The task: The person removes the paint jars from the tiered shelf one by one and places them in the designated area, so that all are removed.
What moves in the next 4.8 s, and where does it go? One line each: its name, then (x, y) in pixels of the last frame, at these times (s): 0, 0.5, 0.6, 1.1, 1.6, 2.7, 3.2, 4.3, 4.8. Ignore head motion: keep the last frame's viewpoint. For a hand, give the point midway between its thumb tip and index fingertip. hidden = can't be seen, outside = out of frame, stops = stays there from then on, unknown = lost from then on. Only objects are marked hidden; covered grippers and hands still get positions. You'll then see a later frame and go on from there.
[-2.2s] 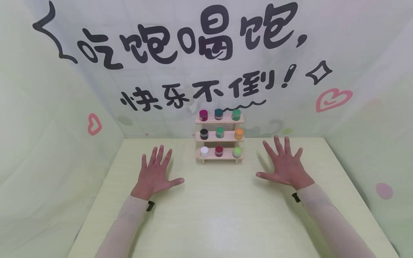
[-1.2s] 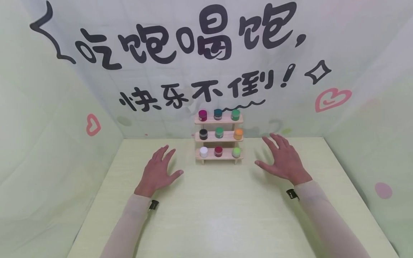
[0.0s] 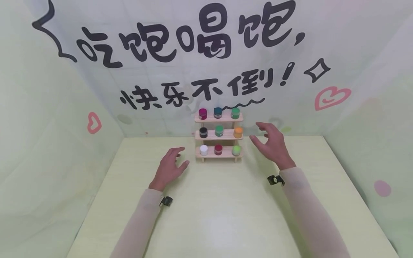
green paint jar: (236, 113) (236, 113) (236, 113) (236, 113) (235, 113) (246, 120) (252, 129) (266, 151) (266, 158)
left hand: (187, 156) (193, 154) (194, 154) (198, 153) stops
right hand: (256, 130) (249, 122) (248, 120) (240, 112) (236, 110) (247, 117) (255, 127) (268, 150) (269, 158)

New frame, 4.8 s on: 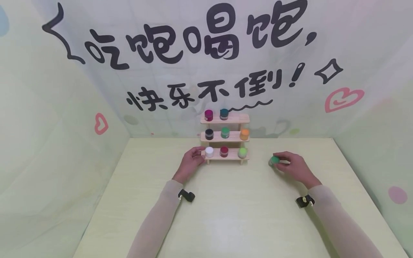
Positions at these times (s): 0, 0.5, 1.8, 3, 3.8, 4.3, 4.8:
green paint jar: (274, 161) (275, 152) (280, 147) stops
right hand: (276, 160) (277, 151) (285, 140) (262, 116) (232, 109) (224, 113) (223, 114)

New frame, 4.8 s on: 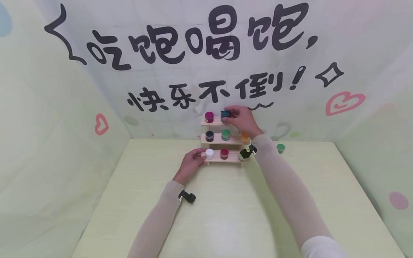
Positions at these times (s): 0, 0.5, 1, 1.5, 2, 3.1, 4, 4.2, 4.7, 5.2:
dark teal paint jar: (225, 115) (230, 114) (241, 118) (255, 123) (271, 128) (293, 143) (294, 149) stops
right hand: (224, 115) (230, 112) (242, 117) (257, 122) (273, 127) (296, 141) (297, 147) (299, 144) (296, 137) (284, 129)

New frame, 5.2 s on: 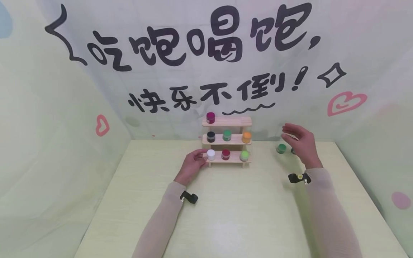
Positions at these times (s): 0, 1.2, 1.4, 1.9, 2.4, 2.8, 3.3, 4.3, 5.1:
magenta paint jar: (210, 118) (210, 118) (210, 118) (210, 118) (210, 117) (210, 117) (211, 117) (230, 122) (256, 128)
right hand: (286, 129) (240, 118) (235, 116) (220, 114) (211, 115) (210, 116) (211, 116) (231, 120) (257, 127)

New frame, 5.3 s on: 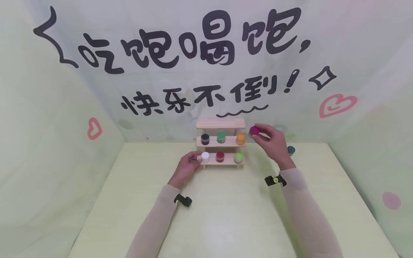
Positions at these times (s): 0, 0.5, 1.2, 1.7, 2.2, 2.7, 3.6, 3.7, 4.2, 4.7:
magenta paint jar: (254, 132) (264, 133) (282, 137) (296, 141) (303, 147) (305, 150) stops
right hand: (255, 131) (265, 132) (284, 134) (299, 139) (305, 144) (307, 148) (311, 142) (311, 141) (299, 136) (286, 134)

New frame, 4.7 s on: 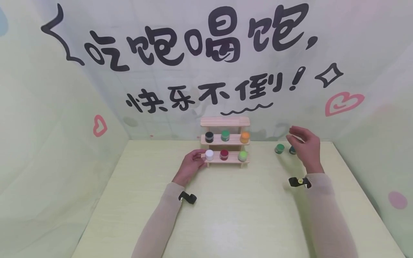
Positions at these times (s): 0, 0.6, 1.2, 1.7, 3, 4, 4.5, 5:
orange paint jar: (245, 138) (245, 138) (245, 138) (244, 137) (257, 144) (276, 156) (281, 158) (283, 159)
right hand: (291, 132) (266, 134) (251, 135) (245, 136) (257, 143) (277, 155) (283, 157) (286, 158)

